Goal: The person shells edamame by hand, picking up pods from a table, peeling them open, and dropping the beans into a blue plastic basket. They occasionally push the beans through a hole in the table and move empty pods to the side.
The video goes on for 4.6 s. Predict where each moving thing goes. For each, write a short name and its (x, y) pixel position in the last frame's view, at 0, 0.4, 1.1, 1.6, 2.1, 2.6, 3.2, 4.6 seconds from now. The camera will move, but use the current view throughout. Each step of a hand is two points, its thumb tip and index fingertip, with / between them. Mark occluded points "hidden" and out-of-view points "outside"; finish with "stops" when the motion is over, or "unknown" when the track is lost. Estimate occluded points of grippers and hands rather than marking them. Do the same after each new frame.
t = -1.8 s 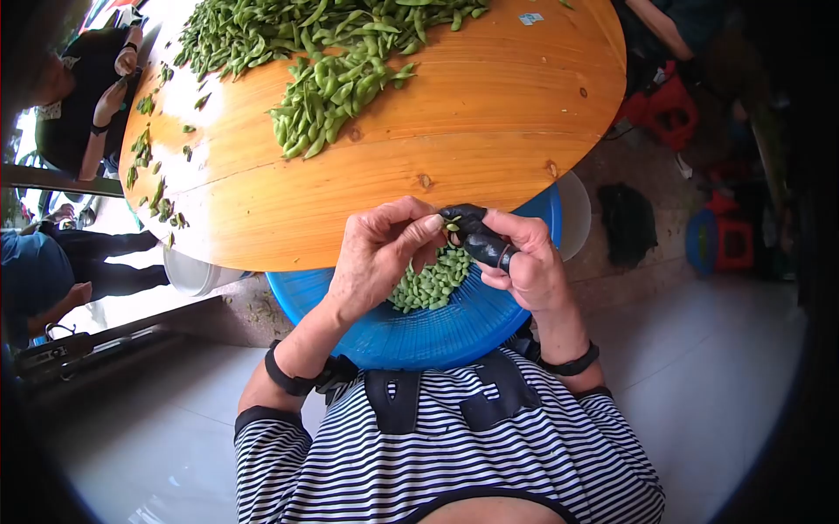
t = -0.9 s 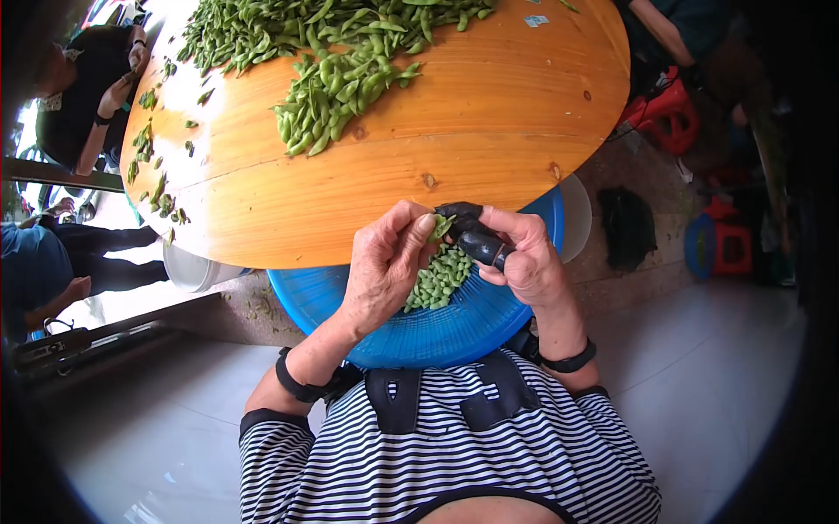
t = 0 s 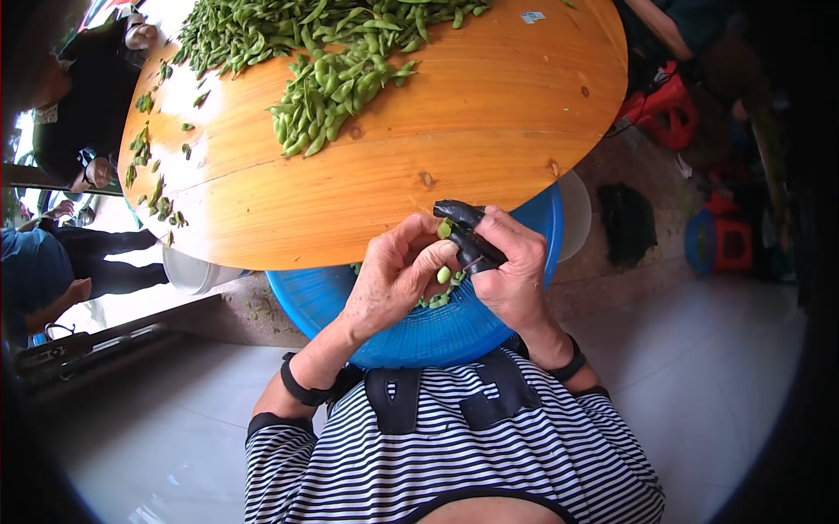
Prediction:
green edamame pod: (444, 231) (573, 201) hidden hidden hidden hidden hidden hidden
green edamame pod: hidden hidden (365, 97) (447, 173) (461, 190) (450, 218) (452, 228) (458, 216)
left hand: (447, 235)/(453, 248) (412, 217)/(417, 212) (353, 113)/(355, 106) (435, 195)/(431, 192) (442, 208)/(437, 207) (464, 231)/(446, 212) (436, 240)/(443, 222) (449, 223)/(467, 235)
right hand: (470, 245)/(457, 213) (595, 232)/(582, 193) (618, 216)/(624, 192) (491, 223)/(458, 211) (492, 221)/(459, 201) (493, 261)/(461, 239) (505, 267)/(481, 239) (503, 243)/(485, 242)

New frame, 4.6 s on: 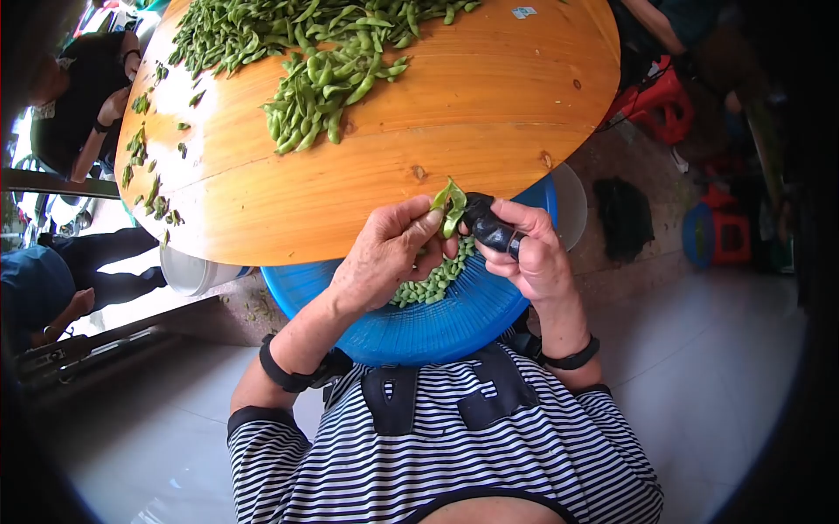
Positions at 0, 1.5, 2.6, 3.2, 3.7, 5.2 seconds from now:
green edamame pod: (451, 206) (591, 190) hidden hidden hidden hidden
green edamame pod: hidden hidden (458, 227) (448, 229) (420, 219) (427, 191)
left hand: (442, 213)/(460, 226) (424, 264)/(420, 250) (451, 241)/(441, 233) (442, 245)/(444, 209) (418, 226)/(439, 205) (421, 197)/(421, 204)
right hand: (497, 233)/(479, 231) (612, 234)/(613, 200) (511, 268)/(471, 248) (490, 258)/(459, 244) (462, 266)/(444, 229) (479, 236)/(439, 210)

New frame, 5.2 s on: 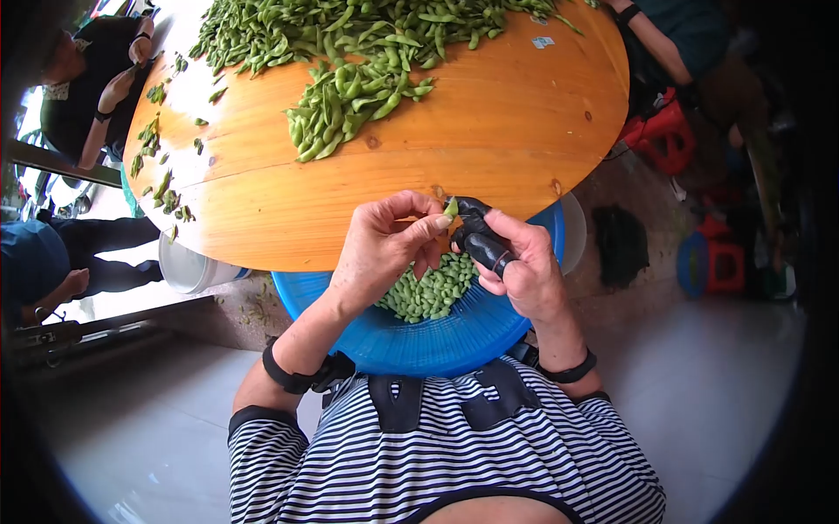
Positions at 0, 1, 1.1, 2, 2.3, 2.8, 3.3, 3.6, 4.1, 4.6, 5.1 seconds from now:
green edamame pod: (450, 211) (454, 218) (457, 226) (454, 224) (462, 224) (577, 216) hidden hidden hidden hidden hidden
green edamame pod: hidden hidden hidden hidden hidden hidden hidden (439, 166) (464, 213) (484, 220) (463, 223)
left hand: (445, 216)/(443, 222) (465, 226)/(466, 234) (455, 225)/(460, 245) (447, 219)/(455, 236) (449, 219)/(459, 231) (452, 320)/(457, 317) (387, 124)/(382, 114) (435, 191)/(428, 176) (442, 231)/(445, 224) (474, 231)/(467, 215) (465, 234)/(465, 215)
right hand: (495, 256)/(460, 230) (494, 266)/(474, 227) (501, 263)/(471, 237) (494, 247)/(468, 231) (505, 246)/(476, 228) (604, 256)/(591, 222) (590, 246)/(580, 212) (513, 233)/(486, 191) (497, 251)/(468, 241) (519, 252)/(488, 231) (508, 267)/(487, 228)

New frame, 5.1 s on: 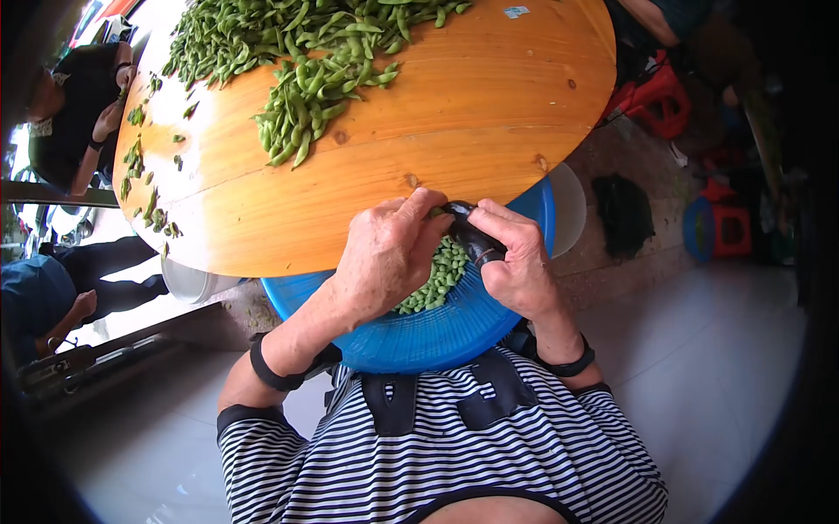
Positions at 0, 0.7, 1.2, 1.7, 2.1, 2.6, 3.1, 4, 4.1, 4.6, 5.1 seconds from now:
green edamame pod: (437, 212) (435, 202) (428, 198) (594, 190) hidden hidden hidden hidden hidden hidden hidden
green edamame pod: hidden hidden hidden hidden (383, 133) (434, 210) (443, 231) (438, 224) (432, 227) hidden hidden
small bunch of edamame pods: hidden hidden hidden hidden hidden hidden hidden (360, 78) (360, 78) (359, 72) (379, 135)
left hand: (439, 224)/(438, 204) (433, 208)/(454, 186) (430, 206)/(455, 189) (367, 161)/(382, 149) (362, 143)/(360, 132) (432, 226)/(419, 222) (433, 240)/(427, 235) (427, 222)/(442, 226) (426, 223)/(443, 222) (368, 84)/(372, 67) (374, 149)/(384, 135)
right hand: (491, 255)/(463, 215) (474, 248)/(466, 215) (472, 238)/(458, 203) (623, 232)/(625, 197) (564, 234)/(543, 168) (485, 255)/(446, 212) (495, 252)/(454, 222) (489, 257)/(461, 223) (484, 259)/(459, 224) (631, 246)/(628, 210) (557, 235)/(531, 192)

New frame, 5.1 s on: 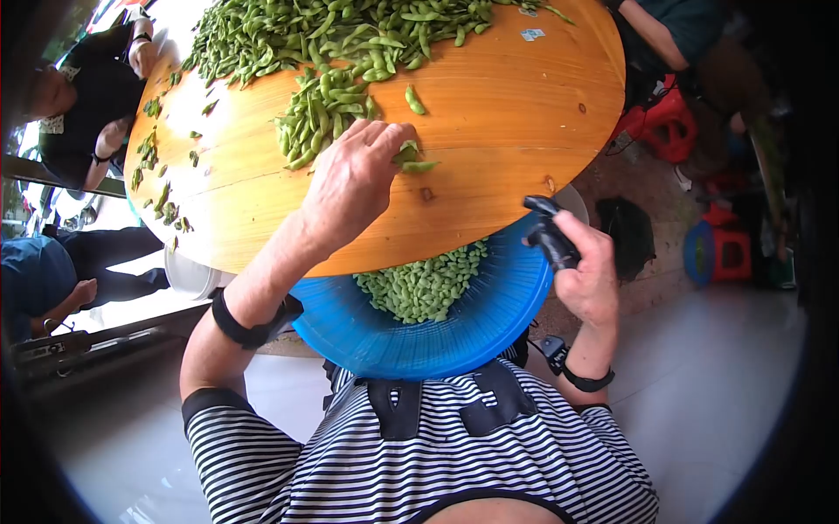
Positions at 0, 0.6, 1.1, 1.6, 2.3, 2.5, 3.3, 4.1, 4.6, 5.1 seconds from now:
green edamame pod: hidden (437, 204) (447, 209) (455, 249) (446, 224) (441, 230) hidden hidden hidden hidden
long green edamame pod: (418, 166) (414, 166) (414, 166) (414, 166) (414, 166) (414, 166) (422, 181) (452, 234) (445, 230) (437, 223)
left hand: (393, 162)/(404, 150) (430, 220)/(434, 194) (439, 226)/(432, 221) (440, 255)/(451, 219) (443, 232)/(464, 219) (444, 243)/(464, 219) (411, 199)/(413, 184) (447, 251)/(436, 245) (442, 230)/(444, 246) (438, 219)/(451, 227)
right hand: (561, 254)/(539, 212) (485, 255)/(450, 233) (484, 253)/(456, 236) (502, 265)/(462, 241) (478, 277)/(465, 237) (480, 274)/(464, 237) (521, 251)/(485, 203) (497, 254)/(468, 230) (489, 258)/(465, 237) (472, 274)/(458, 234)

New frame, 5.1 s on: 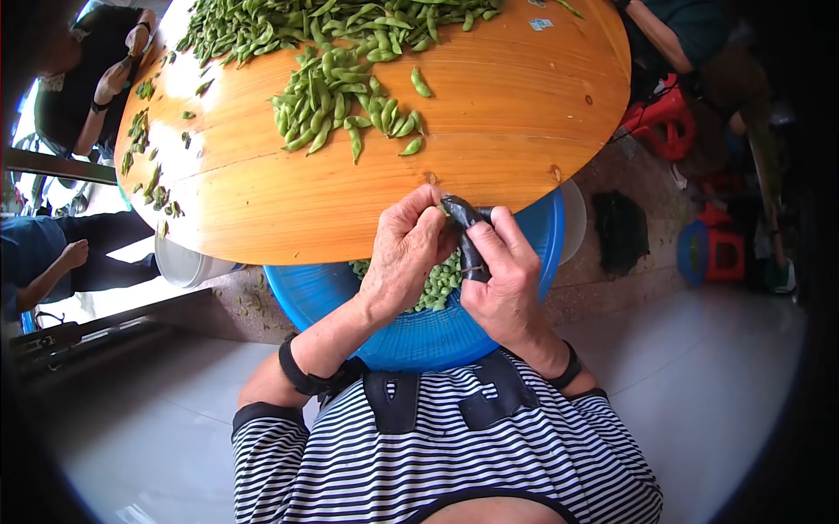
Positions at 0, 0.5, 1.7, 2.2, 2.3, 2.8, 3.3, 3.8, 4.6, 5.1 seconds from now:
long green edamame pod: (444, 208) (464, 206) (500, 202) hidden hidden hidden hidden hidden hidden hidden
short green edamame pod: (412, 147) (412, 147) (412, 147) (432, 175) (437, 180) (459, 206) (460, 220) (468, 233) hidden hidden
left hand: (445, 205)/(459, 213) (459, 212)/(469, 214) (468, 262)/(479, 256) (397, 154)/(407, 144) (415, 162)/(419, 153) (449, 219)/(443, 217) (453, 232)/(440, 223) (456, 243)/(445, 228) (438, 245)/(464, 212) (351, 141)/(342, 140)
right hand: (478, 262)/(466, 220) (507, 248)/(487, 201) (540, 230)/(516, 205) (624, 243)/(619, 209) (594, 241)/(574, 199) (502, 251)/(477, 219) (503, 264)/(467, 234) (513, 271)/(480, 254) (489, 278)/(473, 245) (637, 264)/(637, 227)

